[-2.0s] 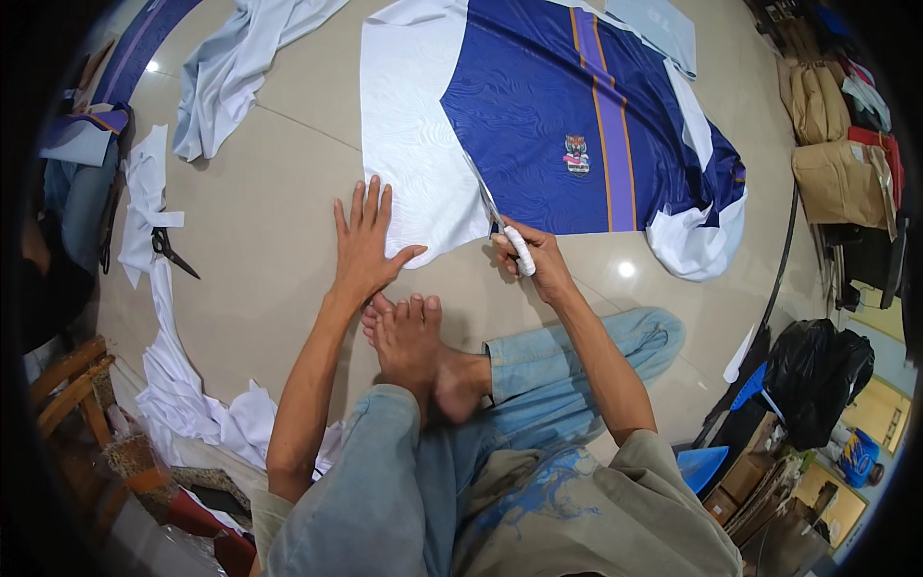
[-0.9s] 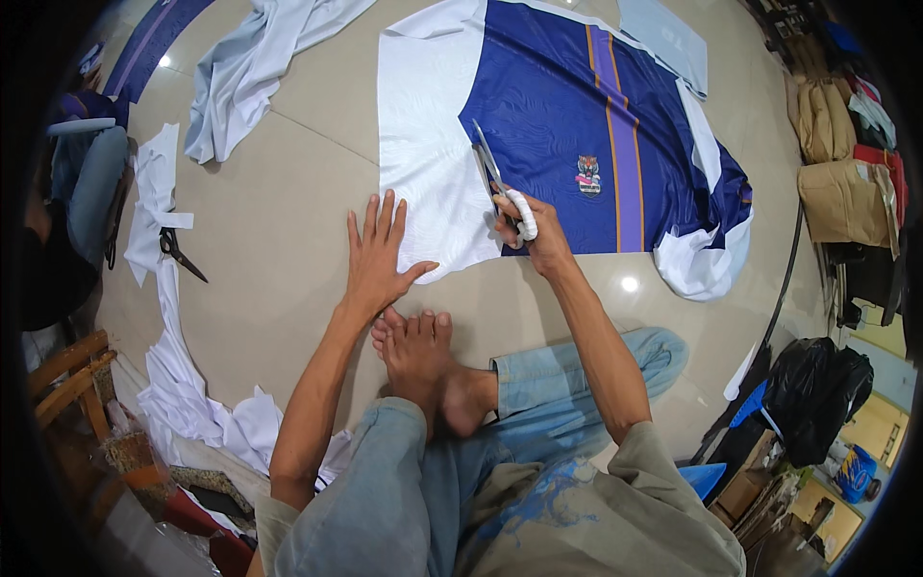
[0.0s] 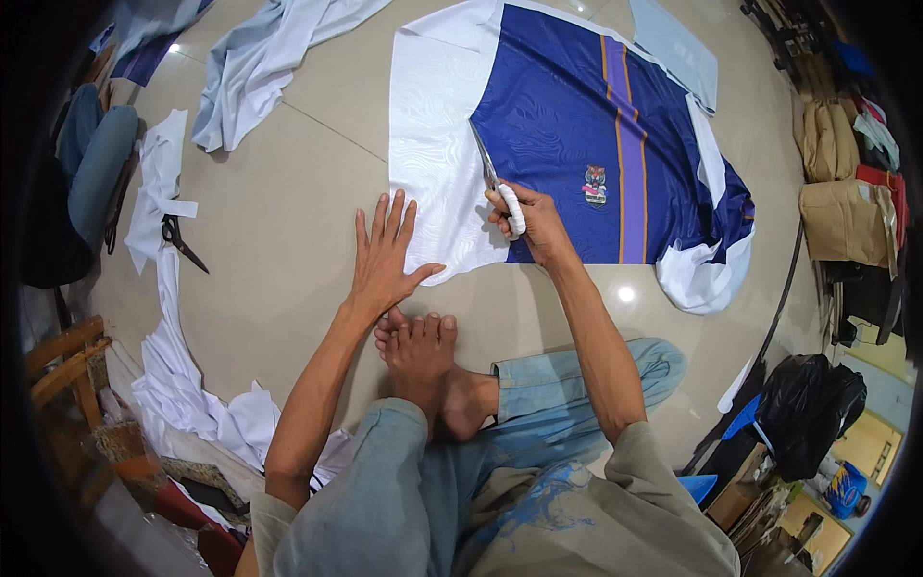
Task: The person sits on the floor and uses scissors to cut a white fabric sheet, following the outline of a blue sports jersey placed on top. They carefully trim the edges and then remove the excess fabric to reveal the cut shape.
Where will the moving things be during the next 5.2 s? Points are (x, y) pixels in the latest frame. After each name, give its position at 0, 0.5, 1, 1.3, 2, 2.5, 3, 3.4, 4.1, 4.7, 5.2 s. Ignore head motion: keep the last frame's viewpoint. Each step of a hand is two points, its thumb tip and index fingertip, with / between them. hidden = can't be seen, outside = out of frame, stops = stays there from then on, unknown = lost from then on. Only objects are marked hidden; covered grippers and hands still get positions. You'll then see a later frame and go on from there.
scissors with white-wrapped handle: (498, 186) (617, 249) (533, 294) (526, 273) (504, 273) (490, 276) (502, 282) (507, 261) (504, 233) (500, 222) (488, 211)
blue printed jersey fabric: (617, 156) (623, 171) (606, 182) stops
white fabric offcut: (434, 156) (465, 181) (465, 197) (441, 190) stops
left hand: (440, 268)/(410, 203) (441, 279)/(438, 231) (478, 272)/(433, 191) (470, 278)/(420, 202) (455, 232)/(428, 170) unknown
right hand: (488, 198)/(488, 187) (611, 274)/(631, 246) (534, 310)/(529, 288) (525, 292)/(519, 272) (497, 285)/(494, 265) (484, 290)/(483, 268) (496, 295)/(495, 275) (501, 274)/(498, 252) (499, 249)/(497, 230) (492, 234)/(492, 216) (479, 222)/(480, 204)

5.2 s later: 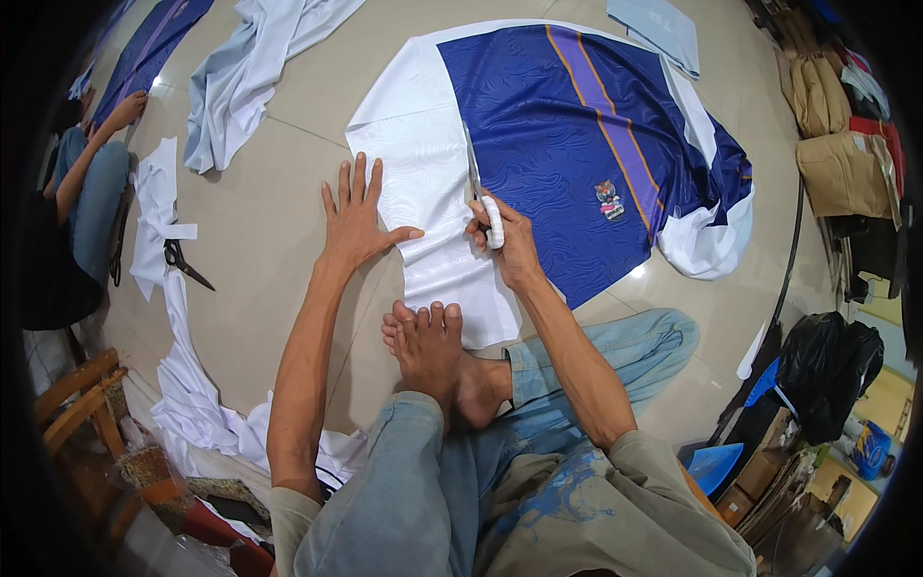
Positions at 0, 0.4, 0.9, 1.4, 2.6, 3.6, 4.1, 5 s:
scissors with white-wrapped handle: (482, 196) (479, 194) (477, 175) (473, 149) (462, 90) (488, 288) (607, 271) (681, 255)
white fabric offcut: (427, 180) (427, 180) (427, 180) (427, 180) (427, 180) (431, 272) (403, 252) hidden
right hand: (474, 208)/(473, 191) (468, 205)/(471, 190) (466, 185)/(468, 173) (463, 158)/(467, 150) (453, 98)/(453, 97) (495, 294)/(483, 283) (610, 290)/(605, 271) (669, 264)/(683, 247)

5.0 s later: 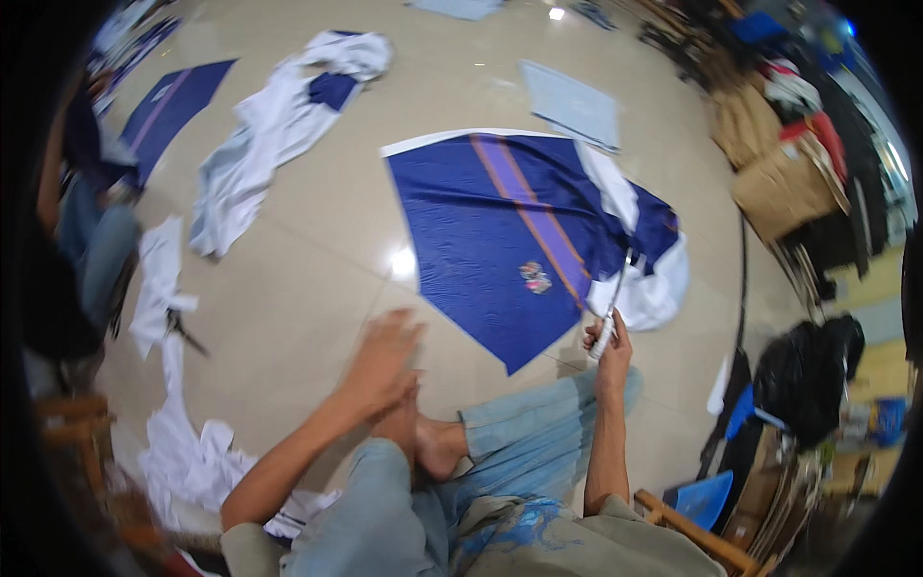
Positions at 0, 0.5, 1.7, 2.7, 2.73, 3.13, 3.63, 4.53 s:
scissors with white-wrapped handle: (609, 314) (601, 341) (412, 333) (543, 313) (538, 310) (573, 286) (546, 297) (678, 165)
blue printed jersey fabric: (526, 235) (494, 232) (324, 261) (346, 269) (343, 268) (333, 269) (353, 245) (328, 175)
white fabric offcut: hidden (657, 303) (453, 283) (533, 303) (531, 303) (521, 295) (523, 273) (520, 203)
left hand: (419, 376)/(421, 321) (342, 300)/(348, 278) (266, 233)/(258, 218) (337, 337)/(324, 298) (336, 341)/(322, 301) (299, 356)/(291, 328) (283, 319)/(280, 295) (207, 154)/(216, 147)
right hand: (596, 325)/(612, 308) (592, 354)/(607, 338) (422, 360)/(432, 319) (534, 333)/(556, 313) (537, 327)/(558, 308) (574, 295)/(585, 282) (533, 313)/(556, 295) (659, 164)/(659, 161)

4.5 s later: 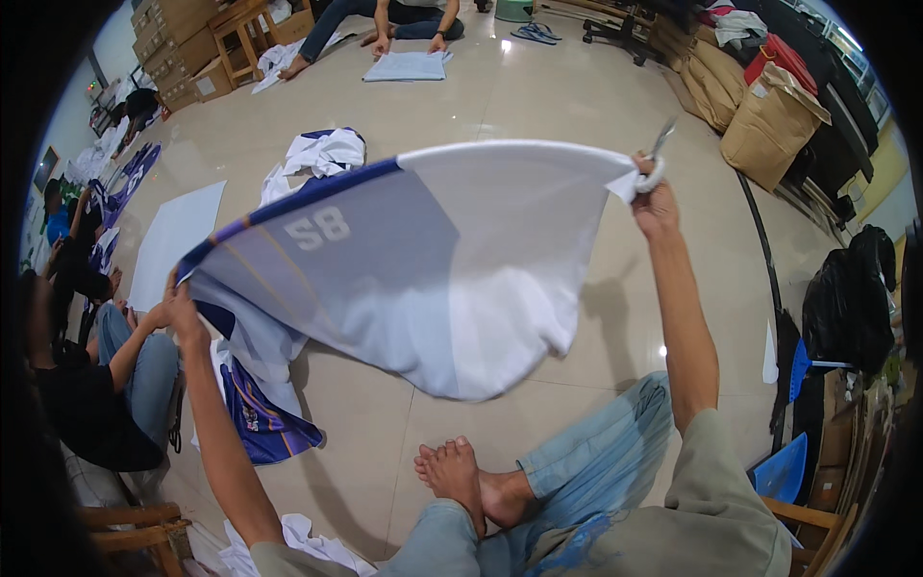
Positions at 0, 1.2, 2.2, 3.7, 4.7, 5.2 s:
scissors with white-wrapped handle: (652, 159) (545, 417) (532, 410) (495, 409) (498, 367) (498, 349)
blue printed jersey fabric: (339, 281) (377, 339) stops
white fabric offcut: (519, 252) (535, 276) stops
left hand: (227, 285)/(233, 276) (434, 370)/(405, 340) (432, 369)/(404, 340) (437, 377)/(405, 350) unknown
right hand: (634, 166)/(634, 162) (549, 427)/(535, 422) (533, 422)/(529, 407) (486, 421)/(491, 405) (488, 374)/(488, 367) (489, 355)/(488, 350)

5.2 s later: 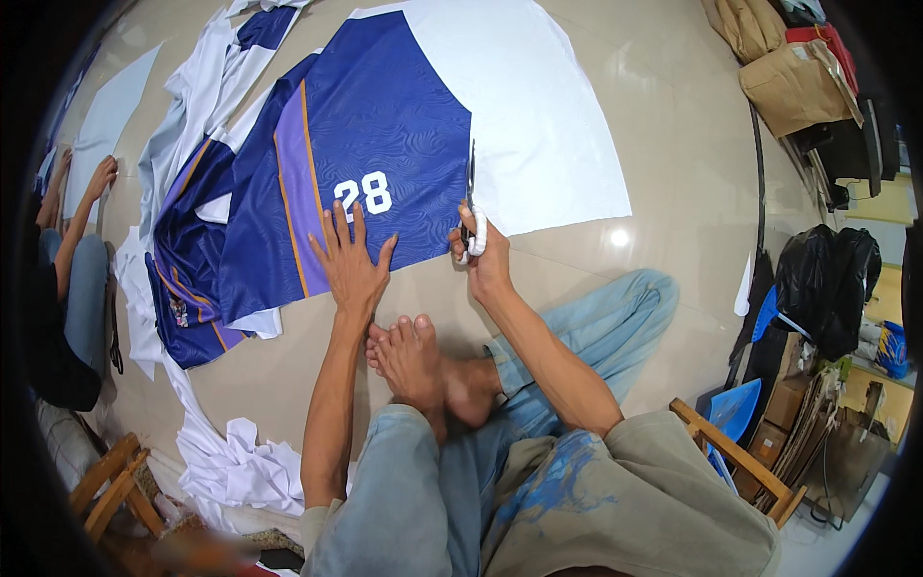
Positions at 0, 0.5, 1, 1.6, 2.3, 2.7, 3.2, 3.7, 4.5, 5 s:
scissors with white-wrapped handle: (472, 206) (472, 179) (473, 164) (524, 222) (565, 157) (590, 141) (547, 242) (555, 251) (527, 240) (514, 223)
blue printed jersey fabric: (320, 188) (320, 188) (320, 188) (327, 192) (337, 200) stops
white fabric offcut: (538, 123) (538, 123) (538, 123) (538, 123) (538, 123) (558, 175) stops
right hand: (461, 212)/(458, 206) (462, 185)/(460, 184) (466, 164)/(460, 170) (521, 230)/(509, 227) (566, 184)/(567, 156) (584, 164)/(596, 142) (553, 257)/(538, 246) (564, 264)/(547, 253) (528, 252)/(521, 234) (511, 235)/(507, 219)

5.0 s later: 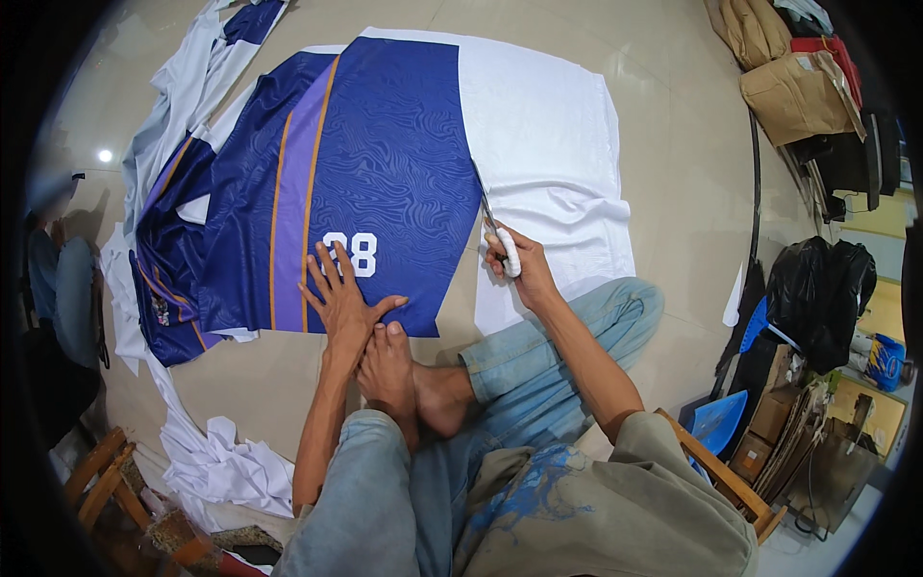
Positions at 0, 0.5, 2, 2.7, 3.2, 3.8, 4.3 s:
scissors with white-wrapped handle: (495, 228) (491, 220) (472, 155) (466, 121) (465, 98) (462, 74) (594, 133)
right hand: (491, 241)/(489, 223) (487, 235)/(485, 218) (461, 160)/(460, 155) (457, 119)/(453, 123) (454, 99)/(452, 107) (451, 71)/(449, 79) (576, 145)/(592, 149)

